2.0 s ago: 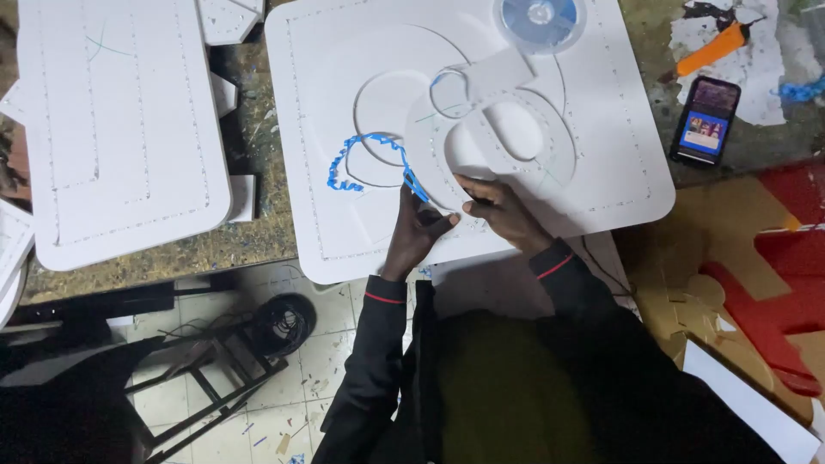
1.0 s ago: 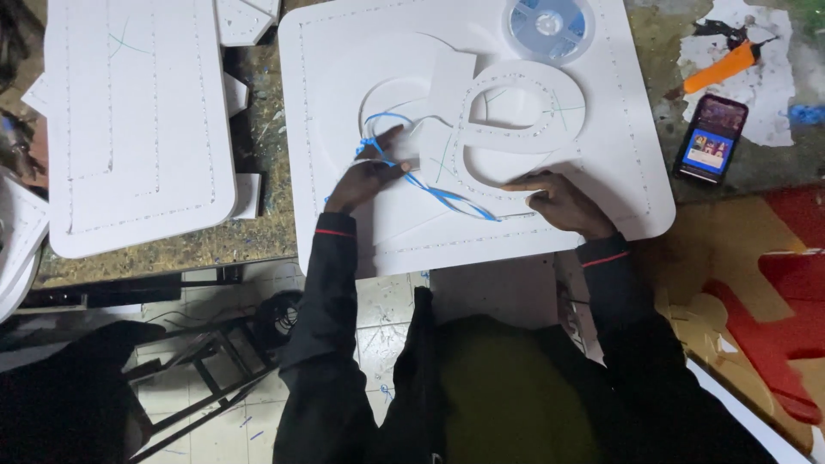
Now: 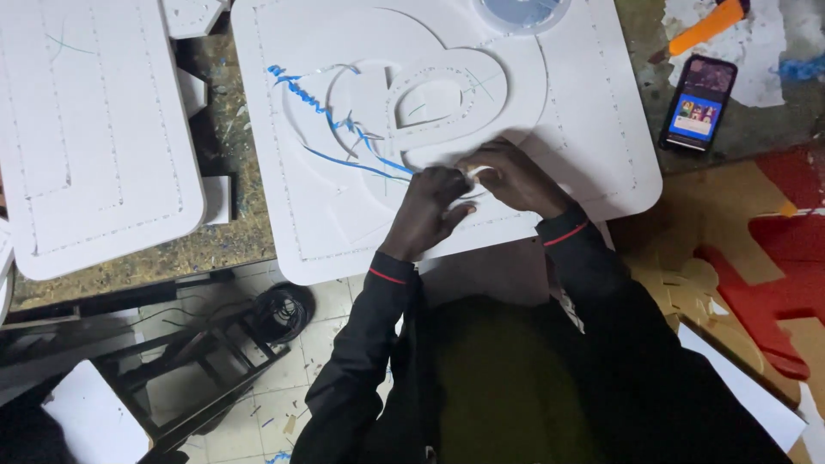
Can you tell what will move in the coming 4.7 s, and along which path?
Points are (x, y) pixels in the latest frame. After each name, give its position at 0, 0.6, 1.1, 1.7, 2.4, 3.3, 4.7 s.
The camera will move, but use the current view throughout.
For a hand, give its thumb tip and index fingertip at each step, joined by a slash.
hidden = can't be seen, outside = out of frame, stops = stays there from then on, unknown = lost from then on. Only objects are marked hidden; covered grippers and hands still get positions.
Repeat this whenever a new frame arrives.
white foam letter cutout: (445, 131) (443, 126) (441, 125) (441, 123) (438, 124) (428, 119) (431, 120)
LED strip with peeling blue backing: (361, 144) (362, 145) (361, 143) (362, 142) (361, 139) (341, 158) (348, 154)
left hand: (475, 208)/(474, 188) (463, 189)/(454, 189) (460, 182)/(453, 186) (462, 185)/(454, 189) (461, 191)/(452, 194) (388, 197)/(392, 191) (409, 197)/(406, 194)
right hand: (479, 179)/(459, 167) (496, 172)/(488, 166) (491, 177)/(485, 177) (497, 173)/(488, 172) (499, 188)/(478, 177) (461, 196)/(453, 170) (482, 190)/(457, 182)

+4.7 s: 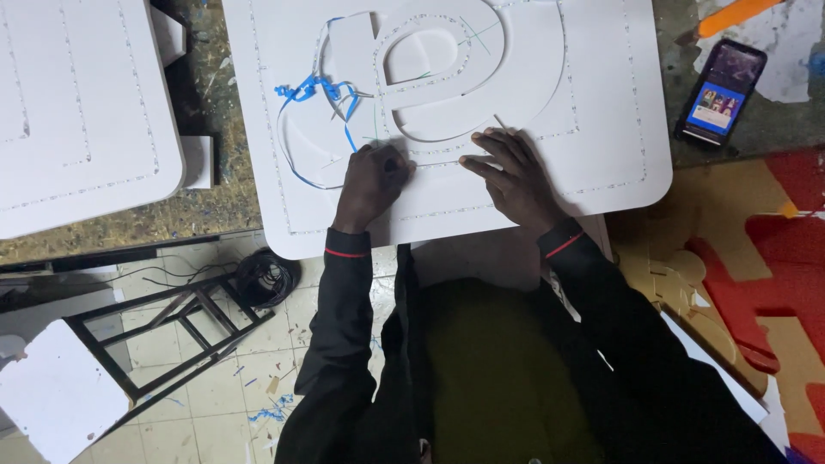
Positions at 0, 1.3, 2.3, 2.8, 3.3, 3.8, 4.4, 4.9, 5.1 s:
LED strip with peeling blue backing: (346, 122) (343, 123) (351, 119) (349, 119) (334, 121) (337, 141) (341, 169) (339, 165) (339, 162)
left hand: (408, 173)/(405, 170) (405, 170)/(405, 166) (396, 172)/(394, 168) (394, 167)/(392, 164) (381, 162)/(373, 162) (364, 135)/(362, 117) (432, 188)/(426, 183) (419, 176)/(421, 171) (418, 174)/(421, 172)
right hand: (487, 171)/(461, 162) (439, 177)/(423, 169) (465, 176)/(437, 171) (433, 185)/(413, 167) (449, 189)/(436, 162) (466, 182)/(461, 155) (467, 178)/(463, 163) (455, 174)/(462, 169) (453, 173)/(460, 166)

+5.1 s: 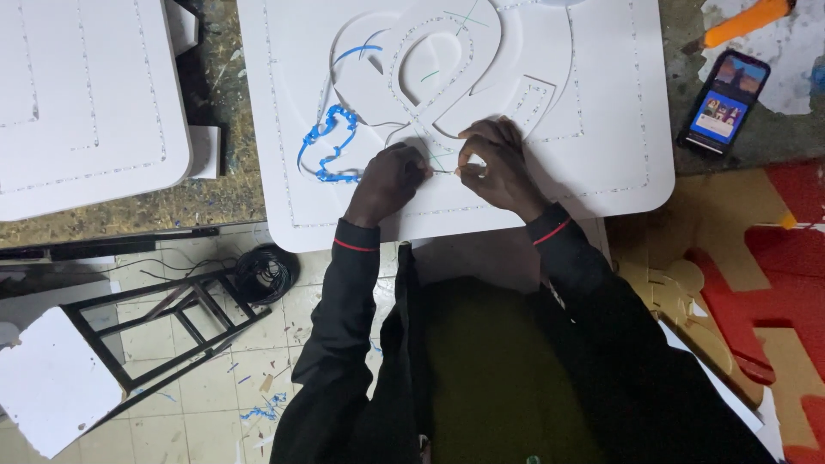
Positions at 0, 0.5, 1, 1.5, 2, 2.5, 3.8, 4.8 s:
white foam letter cutout: (454, 95) (456, 93) (455, 91) (456, 89) (455, 89) (455, 92) (471, 79) (463, 93)
LED strip with peeling blue backing: (346, 155) (345, 138) (343, 140) (345, 135) (340, 132) stops
left hand: (424, 170)/(426, 168) (415, 165)/(417, 159) (415, 166)/(416, 158) (404, 156)/(411, 153) (401, 141)/(407, 139) (403, 138)/(405, 135) (412, 161)/(415, 150) (400, 142)/(403, 137)
right hand: (458, 171)/(465, 164) (461, 176)/(452, 172) (464, 179)/(450, 178) (451, 183)/(438, 174) (450, 183)/(427, 168) (427, 186)/(416, 164) (424, 144)/(420, 140) (468, 161)/(456, 160)

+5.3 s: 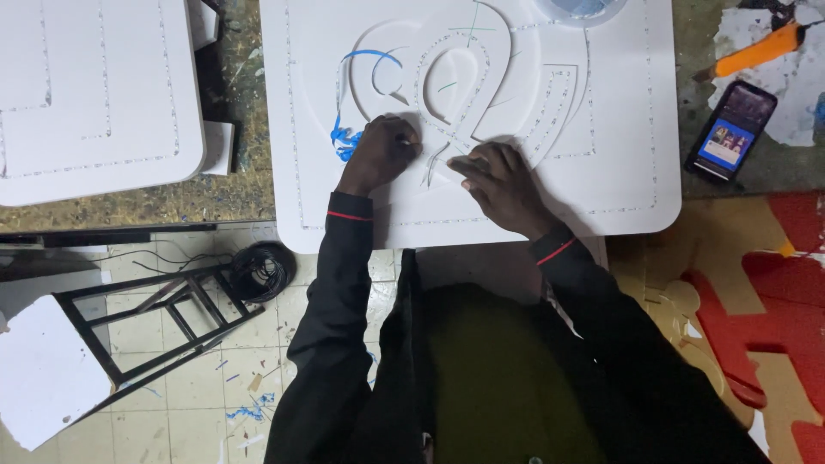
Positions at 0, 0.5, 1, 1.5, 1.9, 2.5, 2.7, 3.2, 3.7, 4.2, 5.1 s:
LED strip with peeling blue backing: (352, 135) (352, 138) (354, 136) (379, 155) (365, 154) (367, 150) (366, 152) (364, 152) (363, 151) (353, 152) (351, 147)
left hand: (412, 149)/(416, 145) (414, 149)/(419, 141) (348, 134)/(350, 129) (368, 156)/(382, 137) (438, 173)/(436, 169) (435, 165)/(437, 165) (431, 171)/(431, 166) (431, 168)/(432, 166) (432, 170)/(435, 164) (402, 168)/(398, 164) (400, 163)/(398, 156)
right hand: (467, 181)/(452, 166) (432, 179)/(435, 153) (476, 190)/(453, 142) (500, 189)/(483, 182) (467, 179)/(456, 167) (493, 174)/(482, 177) (502, 177)/(489, 181) (492, 184)/(473, 181) (483, 184)/(464, 181) (447, 186)/(440, 175) (407, 182)/(406, 157)

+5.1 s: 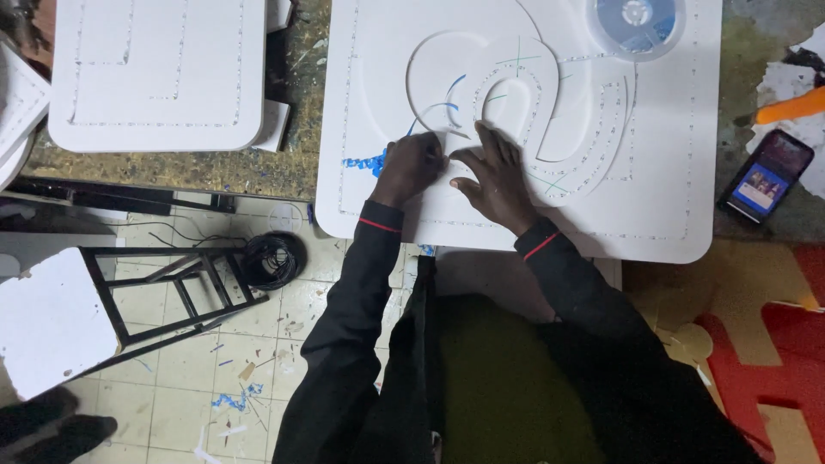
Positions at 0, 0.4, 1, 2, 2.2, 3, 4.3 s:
white foam letter cutout: (541, 121) (522, 108) stops
LED strip with peeling blue backing: (400, 142) (407, 157) (408, 159) (409, 156) (409, 157) (410, 156) (426, 96)
left hand: (443, 164)/(441, 157) (453, 189)/(460, 185) (450, 188)/(462, 181) (457, 186)/(460, 177) (459, 190)/(461, 182) (460, 181)/(463, 172) (434, 82)/(429, 84)
right hand: (449, 181)/(452, 157) (486, 191)/(476, 185) (479, 189)/(468, 182) (478, 190)/(471, 182) (479, 191)/(470, 183) (479, 191)/(474, 185) (483, 189)/(465, 180)

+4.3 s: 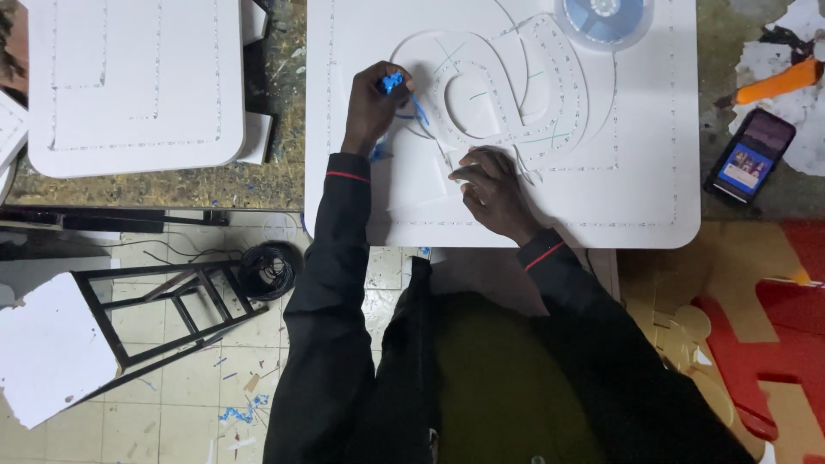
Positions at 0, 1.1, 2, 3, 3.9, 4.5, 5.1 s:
white foam letter cutout: (503, 101) (508, 101) (466, 133) (451, 125) (456, 125) (450, 123) (457, 121)
LED strip with peeling blue backing: (406, 97) (408, 84) (439, 137) (454, 120) (468, 119) (468, 111) (471, 112)
left hand: (413, 82)/(409, 85) (458, 163)/(445, 136) (493, 198)/(482, 188) (487, 173)/(487, 155) (489, 176)/(495, 158) (495, 172)/(500, 147) (495, 172)/(503, 139)
right hand: (470, 186)/(452, 178) (514, 178)/(516, 167) (511, 167)/(532, 125) (504, 174)/(500, 172) (506, 175)/(501, 176) (508, 180)/(506, 168) (512, 181)/(506, 182)

